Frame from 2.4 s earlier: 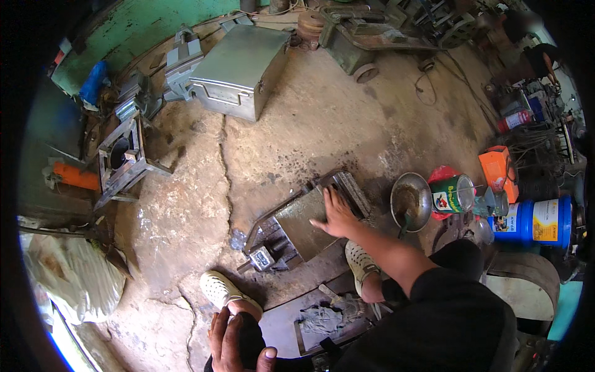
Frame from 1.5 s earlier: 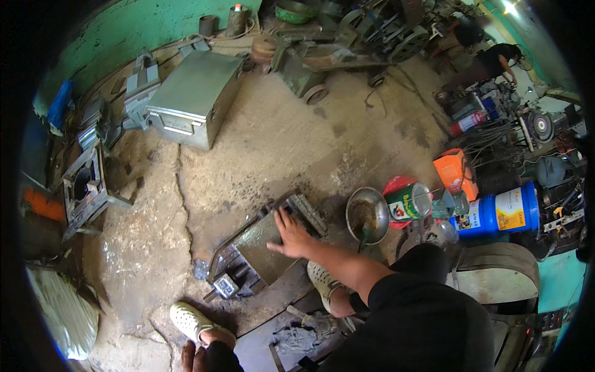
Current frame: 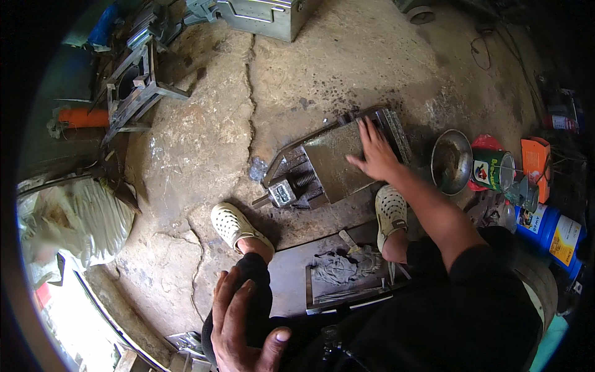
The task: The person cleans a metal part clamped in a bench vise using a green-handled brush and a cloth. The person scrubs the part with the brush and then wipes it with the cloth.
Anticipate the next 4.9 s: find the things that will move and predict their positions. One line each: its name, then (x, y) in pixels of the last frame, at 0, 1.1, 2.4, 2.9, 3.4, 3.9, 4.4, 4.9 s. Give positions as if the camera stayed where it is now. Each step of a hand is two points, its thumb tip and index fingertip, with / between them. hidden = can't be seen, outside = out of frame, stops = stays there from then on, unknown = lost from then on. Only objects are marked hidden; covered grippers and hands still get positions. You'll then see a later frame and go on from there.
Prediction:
left hand: (290, 334)/(239, 281) (263, 326)/(228, 278) (287, 335)/(244, 281) (279, 334)/(234, 283) (274, 342)/(230, 288) (283, 349)/(233, 294) (281, 353)/(232, 298) (273, 357)/(229, 301)
right hand: (347, 161)/(363, 124) (351, 171)/(370, 137) (348, 165)/(368, 131) (341, 167)/(357, 129) (337, 197)/(345, 160) (323, 179)/(339, 137) (318, 200)/(316, 155) (325, 181)/(338, 137)

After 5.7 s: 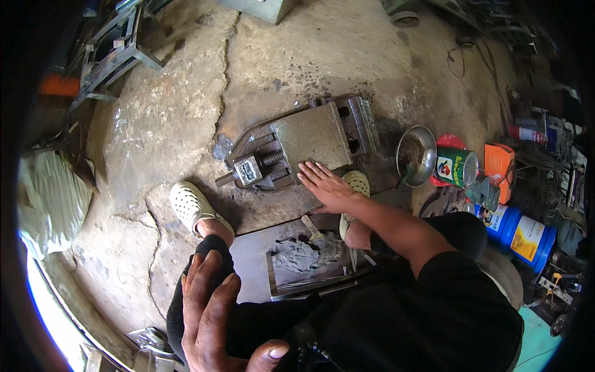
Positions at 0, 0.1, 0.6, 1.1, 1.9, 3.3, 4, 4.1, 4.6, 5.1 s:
green and grey cloth: (326, 246) (326, 246) (326, 246) (326, 246) (326, 246) (323, 255) (324, 128) (314, 132) (316, 163) (310, 108)
left hand: (292, 343)/(229, 270) (295, 339)/(231, 268) (311, 296)/(231, 245) (293, 288)/(232, 248) (299, 316)/(227, 258) (313, 349)/(214, 289) (303, 362)/(214, 301) (301, 359)/(214, 302) (267, 358)/(192, 297) (256, 357)/(191, 300)
right hand: (313, 207)/(299, 174) (327, 190)/(304, 176) (369, 121)/(348, 101) (307, 172)/(313, 129) (358, 170)/(338, 156) (325, 240)/(325, 238) (334, 160)/(340, 136) (315, 146)/(331, 120) (316, 169)/(326, 145) (306, 102)/(325, 88)

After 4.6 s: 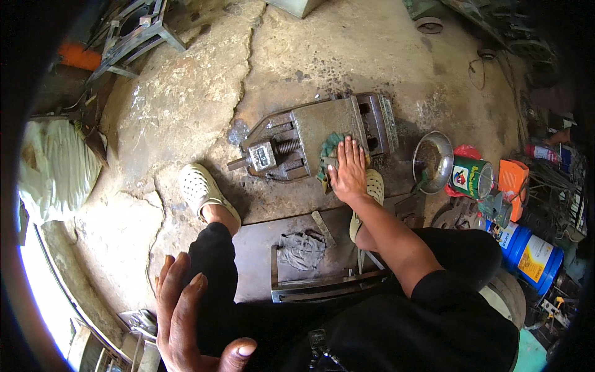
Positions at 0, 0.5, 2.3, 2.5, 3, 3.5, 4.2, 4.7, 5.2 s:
green and grey cloth: (332, 156) (329, 100) (333, 113) (307, 120) (342, 131) (335, 128) (295, 136) (325, 136) (309, 258)
left hand: (256, 349)/(183, 270) (243, 347)/(180, 272) (255, 349)/(189, 271) (271, 349)/(202, 265) (279, 342)/(204, 260) (273, 353)/(209, 276) (223, 359)/(171, 293) outside/(165, 296) (241, 358)/(170, 307)
right hand: (331, 164)/(343, 140) (327, 95)/(347, 83) (331, 113)/(340, 94) (286, 121)/(292, 98) (345, 133)/(344, 110) (337, 135)/(340, 109) (301, 127)/(307, 103) (325, 138)/(330, 117) (303, 250)/(302, 236)

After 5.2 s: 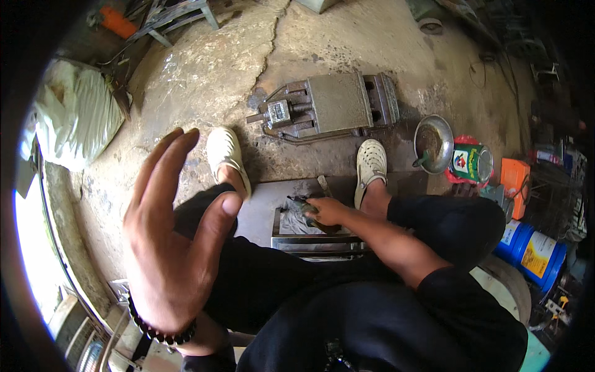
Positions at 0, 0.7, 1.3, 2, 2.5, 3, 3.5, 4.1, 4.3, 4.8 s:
flat metal scraper strip: (324, 187) (325, 190) (344, 132) (324, 140) (315, 128) (317, 126) (315, 143) (305, 127) (308, 123) (319, 121)
left hand: (235, 191)/(185, 133) (235, 137)/(186, 88) (248, 156)/(225, 89) (187, 185)/(177, 103) (175, 182)/(169, 115) (193, 173)/(178, 109) (188, 181)/(176, 114) unknown
right hand: (307, 213)/(307, 202) (326, 199)/(333, 194) (368, 127)/(361, 124) (321, 142)/(324, 134) (322, 143)/(320, 132) (328, 162)/(329, 148) (321, 144)/(321, 137) (303, 135)/(305, 125) (306, 127)/(307, 117) (315, 121)/(317, 115)

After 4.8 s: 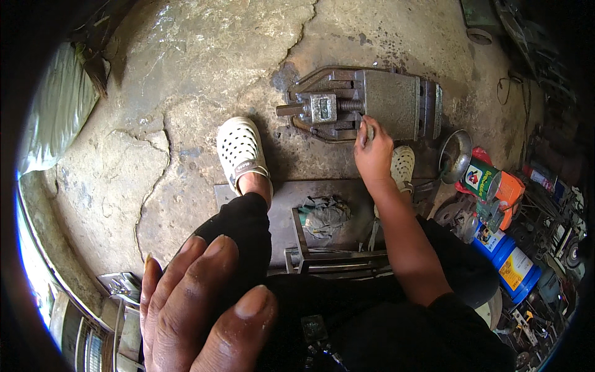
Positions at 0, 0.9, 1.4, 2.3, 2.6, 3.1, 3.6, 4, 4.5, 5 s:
flat metal scraper strip: (367, 128) (371, 122) (377, 130) (369, 122) (362, 126) (352, 122) (370, 121) (367, 124) (365, 124) (361, 121)
left hand: outside/(244, 265) (281, 364)/(234, 286) (285, 359)/(235, 271) (348, 371)/(260, 258) (375, 351)/(278, 241) (402, 327)/(331, 223) (400, 323)/(323, 225) unknown
right hand: (363, 127)/(366, 118) (365, 120)/(365, 111) (373, 127)/(373, 121) (371, 122)/(372, 117) (359, 125)/(360, 118) (348, 122)/(348, 117) (372, 118)/(367, 115) (371, 120)/(364, 118) (366, 119)/(361, 119) (358, 118)/(354, 115)

